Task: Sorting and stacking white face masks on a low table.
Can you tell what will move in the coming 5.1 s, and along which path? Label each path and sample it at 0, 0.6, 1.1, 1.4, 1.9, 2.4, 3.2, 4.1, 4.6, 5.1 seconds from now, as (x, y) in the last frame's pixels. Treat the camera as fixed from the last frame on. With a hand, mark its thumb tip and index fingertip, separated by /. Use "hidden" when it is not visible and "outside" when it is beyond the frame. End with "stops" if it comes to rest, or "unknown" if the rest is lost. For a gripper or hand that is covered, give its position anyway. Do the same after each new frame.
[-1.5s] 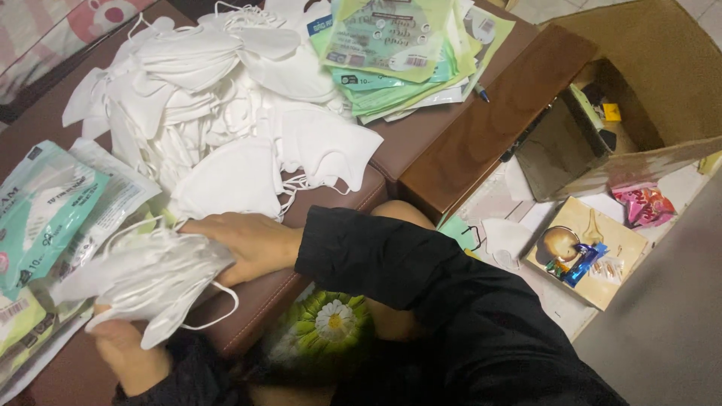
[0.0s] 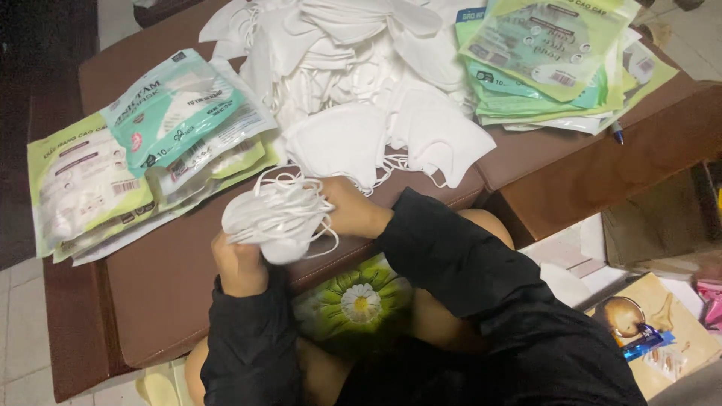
stack of white face masks: (278, 217) (278, 207) (283, 232) (287, 237) (269, 228) (255, 209) (253, 211) (246, 210) stops
left hand: (247, 231)/(260, 203) (274, 231)/(263, 220) (302, 226)/(283, 206) (302, 223)/(283, 198) (268, 243)/(240, 208) (251, 204)/(235, 181) (238, 204)/(254, 181) (230, 204)/(250, 179) stops
right hand: (288, 228)/(288, 206) (294, 222)/(289, 190) (298, 227)/(287, 187) (301, 225)/(284, 179) (302, 216)/(283, 177) (308, 196)/(291, 151) (312, 209)/(292, 179) (307, 219)/(287, 185) (306, 206)/(301, 176) (307, 203)/(307, 196)

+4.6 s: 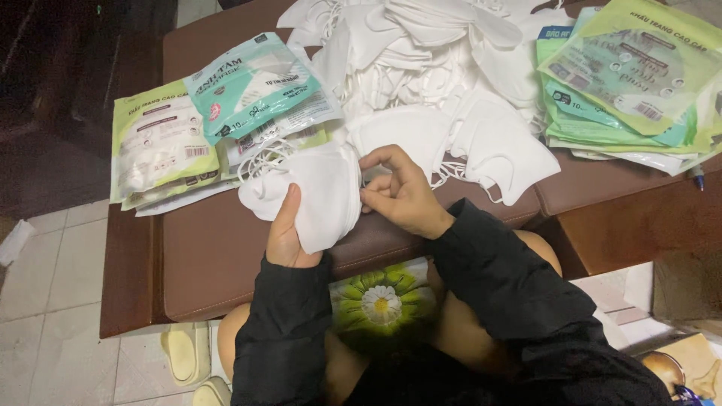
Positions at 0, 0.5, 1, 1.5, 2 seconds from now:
right hand: (360, 196)/(362, 166) (363, 193)/(364, 186) (361, 206)/(351, 188) (358, 203)/(354, 167) (361, 199)/(351, 186)

